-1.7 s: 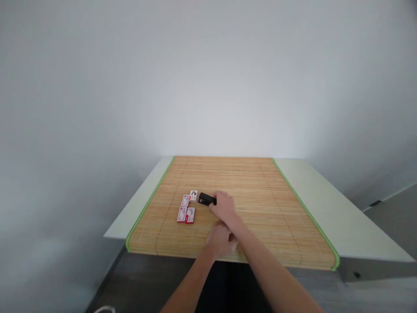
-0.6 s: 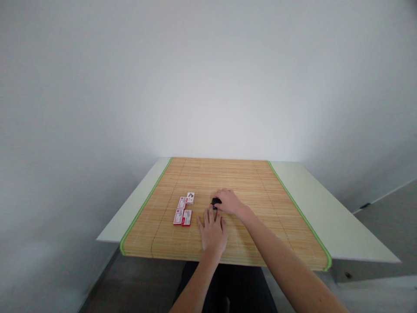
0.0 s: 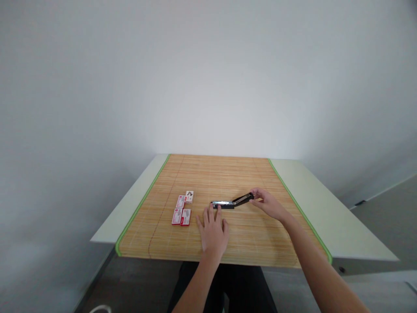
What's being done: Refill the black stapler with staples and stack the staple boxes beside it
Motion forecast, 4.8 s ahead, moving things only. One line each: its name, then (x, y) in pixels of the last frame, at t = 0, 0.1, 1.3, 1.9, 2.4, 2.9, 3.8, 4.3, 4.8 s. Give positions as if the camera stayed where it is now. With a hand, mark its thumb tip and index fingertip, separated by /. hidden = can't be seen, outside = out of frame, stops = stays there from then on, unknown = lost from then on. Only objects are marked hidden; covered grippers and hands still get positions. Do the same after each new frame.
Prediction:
red and white staple box: (186, 217) (186, 217) (188, 216) (226, 226) (227, 225) (228, 225) (232, 225) (226, 225) (221, 225)
left hand: (225, 221)/(222, 206) (224, 221)/(223, 206) (194, 229)/(193, 223) (217, 234)/(225, 228) (221, 232)/(224, 222) (221, 232)/(221, 221) stops
right hand: (251, 202)/(250, 196) (254, 205)/(253, 199) (256, 226)/(253, 217) (255, 227)/(252, 217) (239, 234)/(237, 229) (238, 233)/(234, 221) (244, 231)/(239, 220) (229, 228)/(225, 227) (224, 228)/(223, 228)

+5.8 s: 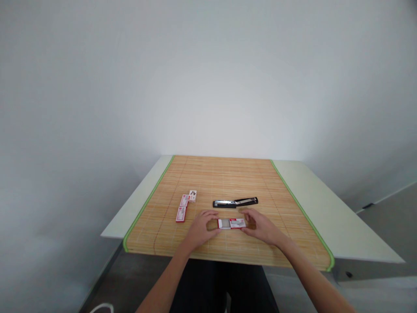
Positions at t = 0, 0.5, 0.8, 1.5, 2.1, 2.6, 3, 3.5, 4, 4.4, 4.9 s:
black stapler: (235, 203) (235, 203) (235, 203) (235, 203) (237, 208) (237, 208) (237, 208) (239, 209) (227, 207) (229, 208) (238, 211)
silver strip of staples: hidden hidden hidden (226, 216) (223, 209) (225, 207) (226, 208) (226, 208) hidden hidden hidden
left hand: (220, 231)/(221, 220) (222, 230)/(223, 220) (223, 231)/(223, 220) (217, 210)/(217, 198) (223, 214)/(225, 206) (222, 214)/(224, 204) (222, 214)/(224, 206) (222, 214)/(224, 205) (222, 215)/(224, 205) (222, 214)/(224, 205) (222, 216)/(223, 213)
right hand: (245, 228)/(242, 215) (241, 229)/(237, 223) (240, 229)/(236, 218) (227, 218)/(226, 216) (225, 208)/(223, 206) (226, 210)/(223, 206) (229, 212)/(226, 209) (256, 212)/(252, 204) (229, 209)/(230, 207) (235, 211)/(231, 206) (240, 217)/(241, 210)

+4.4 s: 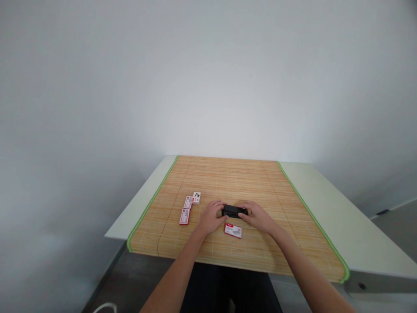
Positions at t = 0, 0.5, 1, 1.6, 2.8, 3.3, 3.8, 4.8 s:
black stapler: (235, 211) (243, 215) (243, 214) (243, 217) stops
red and white staple box: (233, 230) (233, 230) (230, 227) (227, 219) (233, 222) stops
red and white staple box: (184, 217) (184, 217) (184, 217) (184, 217) (184, 217) (184, 217) (195, 229) (235, 221)
left hand: (227, 218)/(229, 208) (227, 220)/(228, 217) (227, 227)/(226, 227) (225, 228)/(229, 211) (241, 238)/(237, 213) (186, 226)/(184, 209) (197, 238)/(200, 219) (240, 235)/(236, 216)
right hand: (240, 215)/(237, 209) (247, 221)/(247, 213) stops

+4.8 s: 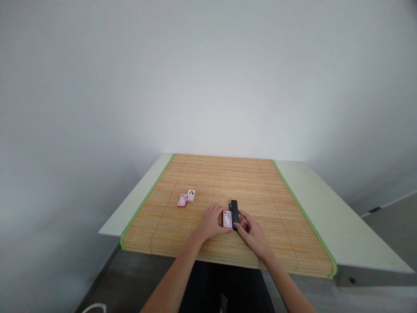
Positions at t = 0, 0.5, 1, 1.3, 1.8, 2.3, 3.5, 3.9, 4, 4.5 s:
red and white staple box: (182, 200) (182, 200) (185, 212) (216, 216) (227, 218) stops
small white printed staple box: (191, 196) (191, 196) (191, 196) (191, 196) (191, 196) (191, 196) (225, 204) stops
left hand: (233, 232)/(229, 213) (214, 219)/(207, 197) (185, 218)/(186, 205) (215, 226)/(215, 208) (228, 231)/(229, 209) (230, 234)/(228, 206) (222, 198)/(223, 193) (224, 203)/(229, 202) (224, 204)/(230, 203) (222, 207)/(230, 203)
right hand: (238, 224)/(238, 212) (241, 221)/(245, 207) (241, 221)/(244, 208) (240, 222)/(241, 210) (238, 223)/(239, 210) (239, 223)/(239, 210) (238, 222)/(240, 210) (232, 230)/(238, 208) stops

